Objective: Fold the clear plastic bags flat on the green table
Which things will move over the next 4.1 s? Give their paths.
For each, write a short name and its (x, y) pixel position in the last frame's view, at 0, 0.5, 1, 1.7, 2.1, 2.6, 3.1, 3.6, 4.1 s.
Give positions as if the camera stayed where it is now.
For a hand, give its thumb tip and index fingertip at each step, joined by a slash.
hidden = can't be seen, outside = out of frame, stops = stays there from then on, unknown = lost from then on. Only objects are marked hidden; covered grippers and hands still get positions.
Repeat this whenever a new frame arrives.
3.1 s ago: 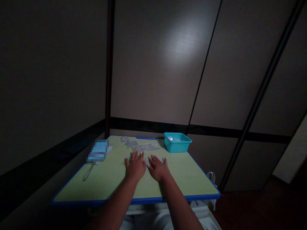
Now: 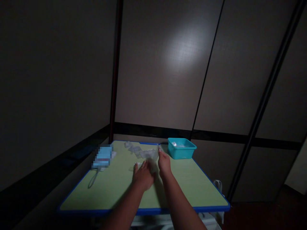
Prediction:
clear plastic bag: (151, 162) (135, 164) (140, 166) (140, 166) (140, 166) (146, 166) (144, 163) (142, 166) (146, 167)
right hand: (160, 149)/(155, 152) (137, 157)/(137, 151) (149, 169)/(149, 155) (151, 172)/(151, 158) (152, 171)/(151, 158) (154, 171)/(157, 160) (155, 172)/(153, 158) (153, 174)/(147, 163) (153, 172)/(148, 163)

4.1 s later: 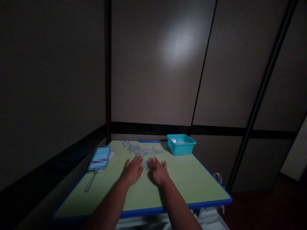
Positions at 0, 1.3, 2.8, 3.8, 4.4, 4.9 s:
left hand: (143, 167)/(145, 160) (142, 167)/(143, 161) (139, 164)/(140, 163) (147, 166)/(146, 156) (156, 169)/(155, 162) (144, 163)/(137, 155)
right hand: (153, 171)/(148, 161) (154, 167)/(151, 160) (155, 166)/(153, 165) (154, 167)/(154, 158) stops

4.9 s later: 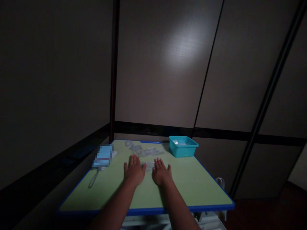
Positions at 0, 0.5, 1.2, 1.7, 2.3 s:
left hand: (145, 163)/(139, 156) (152, 169)/(152, 157) (145, 159)/(141, 146) (145, 168)/(144, 160) (151, 171)/(149, 162)
right hand: (154, 168)/(155, 159) (158, 162)/(160, 151) (171, 158)/(179, 150) (152, 167)/(151, 159) (152, 169)/(151, 160)

